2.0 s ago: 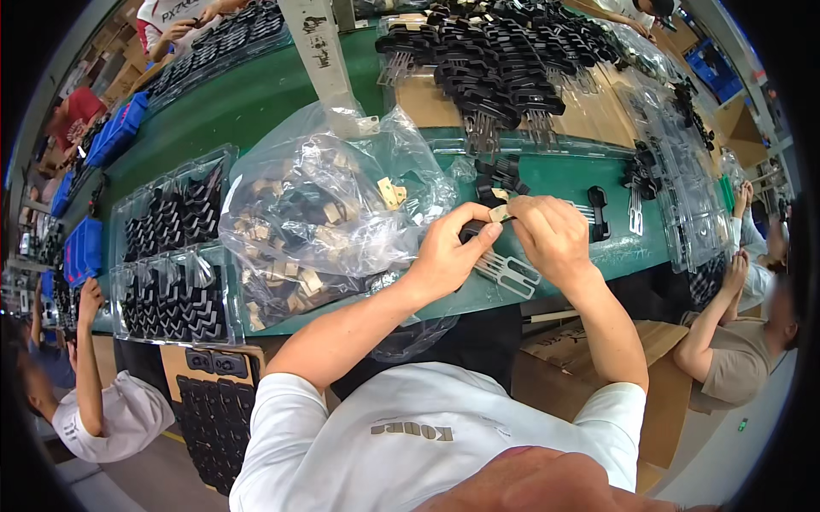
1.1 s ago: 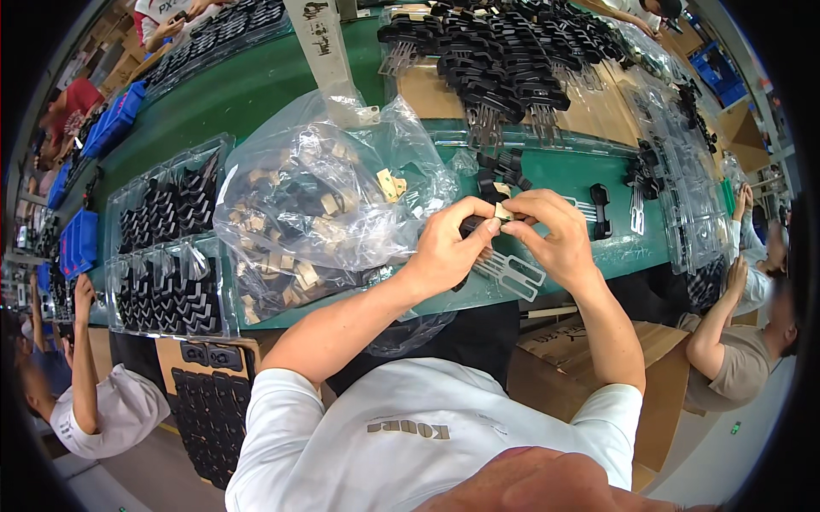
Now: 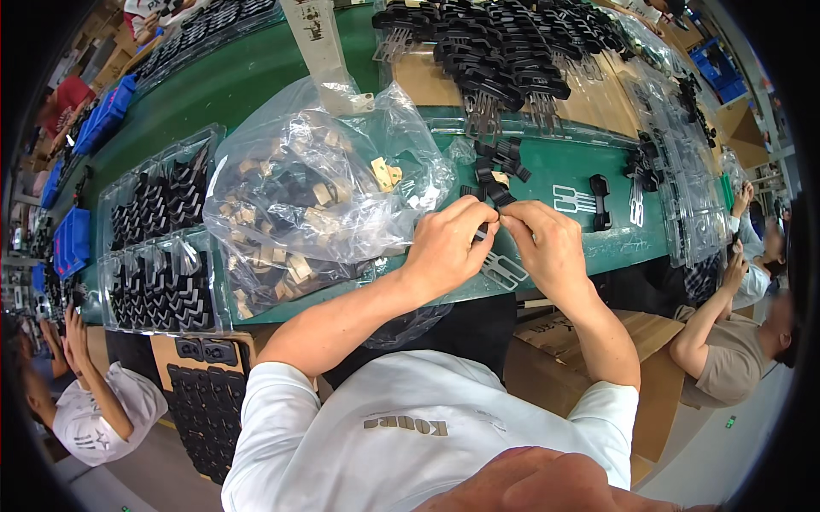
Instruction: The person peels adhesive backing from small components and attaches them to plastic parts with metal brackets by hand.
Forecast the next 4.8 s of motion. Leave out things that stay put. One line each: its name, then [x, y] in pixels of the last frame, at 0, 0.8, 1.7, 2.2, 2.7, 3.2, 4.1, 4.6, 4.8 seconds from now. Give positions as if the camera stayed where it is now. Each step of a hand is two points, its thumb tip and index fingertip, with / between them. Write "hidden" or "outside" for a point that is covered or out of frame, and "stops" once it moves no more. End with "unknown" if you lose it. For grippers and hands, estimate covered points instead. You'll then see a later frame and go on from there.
black plastic part with metal bracket: [474, 246] [474, 249] [474, 248] [476, 250] [474, 243] [466, 247] [474, 235] [477, 231] [479, 230]
small black adhesive pad: [497, 218] [497, 221] [501, 218] [507, 222] [506, 214] [504, 206] [538, 192] stops
tan backing paper piece: [498, 216] [499, 218] [513, 206] [459, 155] [377, 156] stops
left hand: [488, 227]/[488, 224] [488, 234]/[489, 228] [491, 229]/[490, 225] [496, 231]/[495, 231] [497, 223]/[497, 224] [494, 216]/[495, 217] [485, 212]/[494, 194] stops
right hand: [509, 222]/[509, 218] [510, 225]/[509, 222] [523, 206]/[521, 205] [471, 157]/[474, 158] [453, 145]/[437, 134] [515, 214]/[501, 199] [538, 192]/[522, 173] [529, 200]/[521, 178] [526, 200]/[520, 177]

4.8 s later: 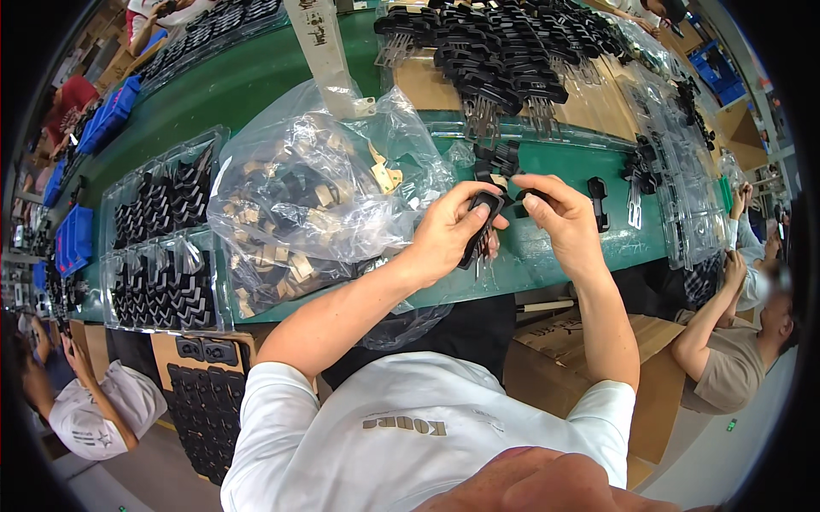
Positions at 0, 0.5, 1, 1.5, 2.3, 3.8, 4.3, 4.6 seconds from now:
small black adhesive pad: [532, 197] [515, 196] [499, 193] [493, 195] [492, 197] [478, 199] [484, 195] [483, 210]
left hand: [488, 210]/[496, 194] [483, 217]/[494, 191] [478, 218]/[492, 187] [478, 224]/[493, 188] [481, 224]/[495, 189] [478, 212]/[482, 198] [481, 209]/[486, 198] [481, 220]/[486, 211]
right hand: [524, 202]/[518, 180] [518, 205]/[516, 199] [507, 209]/[511, 199] [500, 207]/[506, 200] [499, 209]/[505, 203] [502, 225]/[488, 203] [497, 221]/[494, 196] [496, 223]/[493, 207]

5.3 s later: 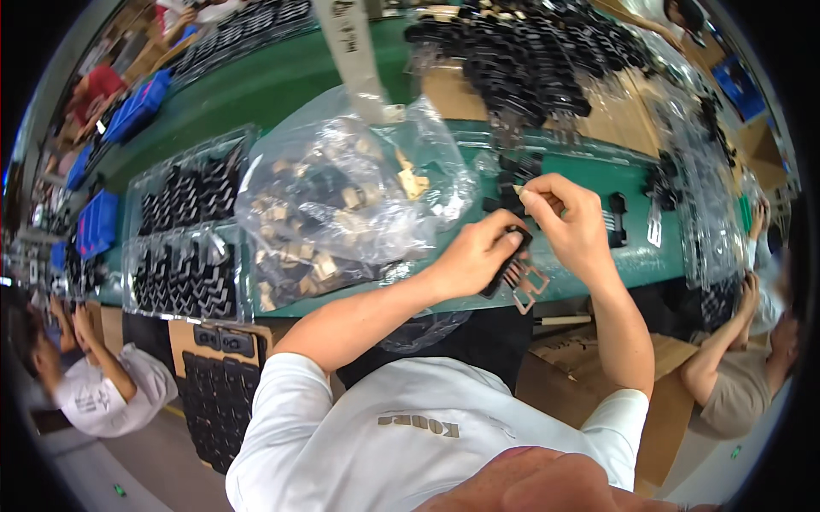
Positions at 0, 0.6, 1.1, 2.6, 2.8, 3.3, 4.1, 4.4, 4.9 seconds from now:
black plastic part with metal bracket: [506, 262] [515, 270] [510, 263] [479, 256] [479, 259] [486, 257] [495, 274] [493, 268] [494, 265]
small black adhesive pad: hidden hidden hidden [525, 208] [523, 218] [515, 218] [520, 229] [519, 220] [530, 227]
tan backing paper piece: hidden hidden hidden [523, 202] [521, 213] [515, 216] [519, 228] [521, 220] [542, 169]
left hand: [511, 239]/[519, 232] [519, 239]/[526, 227] [518, 234]/[528, 225] [509, 217]/[510, 218] [506, 221]/[507, 221] [505, 229]/[505, 225] [507, 239]/[508, 235] stops
right hand: [526, 205]/[525, 204] [352, 206]/[350, 199] [343, 192]/[341, 187] [537, 204]/[532, 202] [531, 216]/[527, 213] [523, 228]/[523, 220] [524, 237]/[526, 234] [532, 225]/[532, 222] [555, 168]/[551, 171]

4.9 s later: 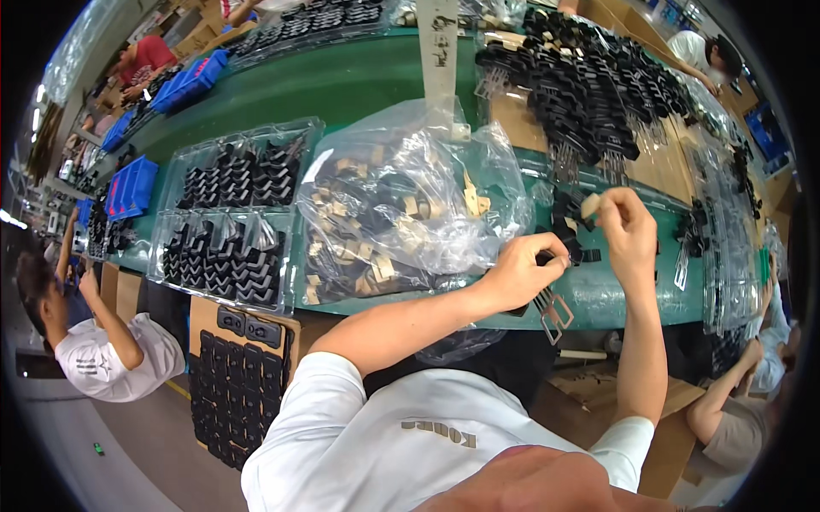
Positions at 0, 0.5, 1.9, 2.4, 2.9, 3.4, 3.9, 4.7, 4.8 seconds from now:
black plastic part with metal bracket: [536, 289] [536, 304] [544, 307] [540, 300] [536, 284] [540, 283] [529, 289] [541, 265] [537, 263]
stack of tan backing papers: [475, 201] [475, 201] [468, 194] [532, 177] [516, 376] hidden hidden hidden hidden
small black adhesive pad: [573, 257] [576, 278] [578, 281] [579, 273] [575, 254] [577, 254] [572, 255] [561, 275] [561, 278]
tan backing paper piece: [591, 205] [497, 192] [471, 191] [533, 175] [515, 375] hidden hidden hidden hidden
left hand: [557, 265]/[559, 263] [561, 283]/[563, 283] [562, 284]/[564, 286] [562, 278]/[564, 280] [559, 259]/[559, 262] [564, 260]/[563, 263] [559, 265]/[558, 267] [541, 231]/[548, 228] [532, 220]/[538, 218]
right hand: [602, 205]/[598, 207] [516, 192]/[516, 194] [476, 192]/[478, 190] [552, 193]/[549, 189] [537, 371]/[539, 370] [479, 338]/[477, 333] [557, 351]/[556, 347] [572, 276]/[562, 274] [568, 277]/[556, 279]

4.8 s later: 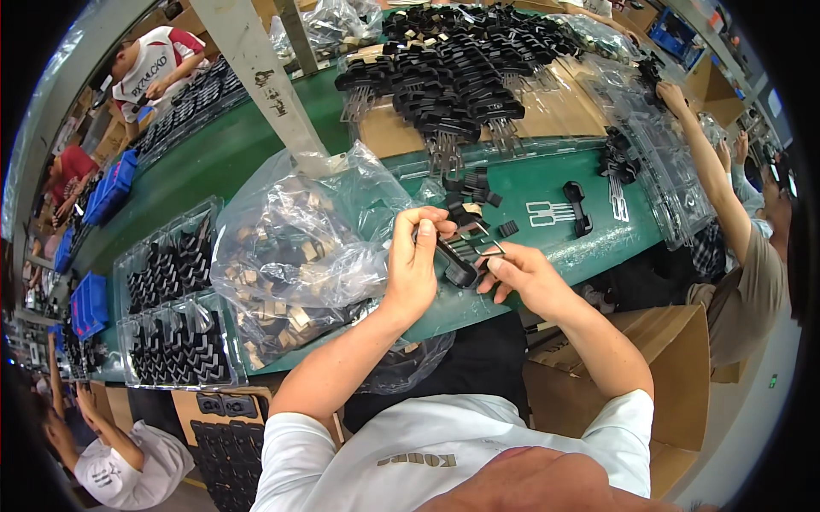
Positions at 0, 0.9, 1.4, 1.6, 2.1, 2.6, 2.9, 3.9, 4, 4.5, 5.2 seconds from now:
black plastic part with metal bracket: [451, 257] [466, 251] [446, 233] [449, 233] [448, 231] [449, 235] stops
small black adhesive pad: [484, 262] [506, 225] [476, 227] [473, 224] [476, 229] [490, 220] [468, 219] [462, 218] stops
left hand: [427, 219]/[436, 214] [464, 244]/[462, 229] [457, 236]/[446, 213] [462, 244]/[447, 215] [458, 241]/[444, 216] [452, 242]/[448, 209] [454, 246]/[459, 207] stops
right hand: [491, 259]/[480, 265] [513, 215]/[494, 217] [490, 238]/[475, 221] [486, 245]/[471, 211] [477, 247]/[479, 228] [499, 221]/[500, 216] [481, 227]/[481, 219] [472, 227]/[469, 222] stops

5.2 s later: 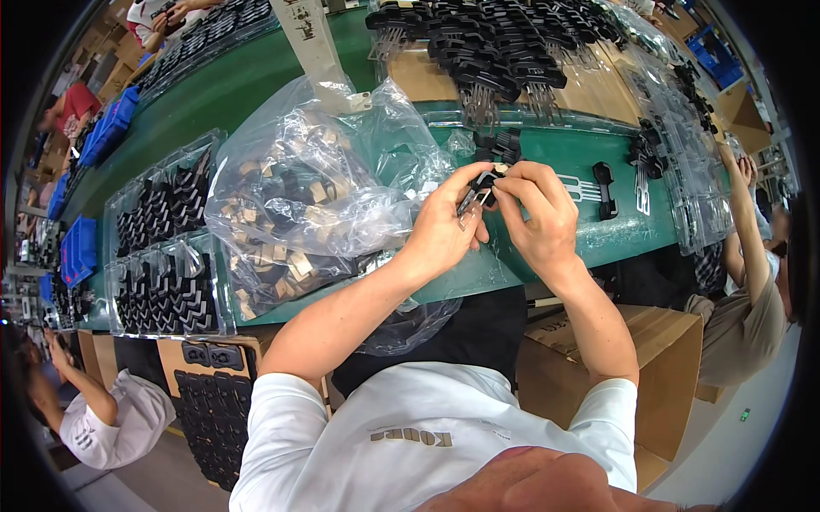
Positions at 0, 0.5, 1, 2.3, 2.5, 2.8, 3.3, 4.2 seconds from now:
right hand: [502, 194]/[503, 185] [501, 194]/[500, 186] [501, 193]/[500, 188] [500, 206]/[495, 178] [504, 206]/[493, 174] [503, 198]/[502, 168] stops

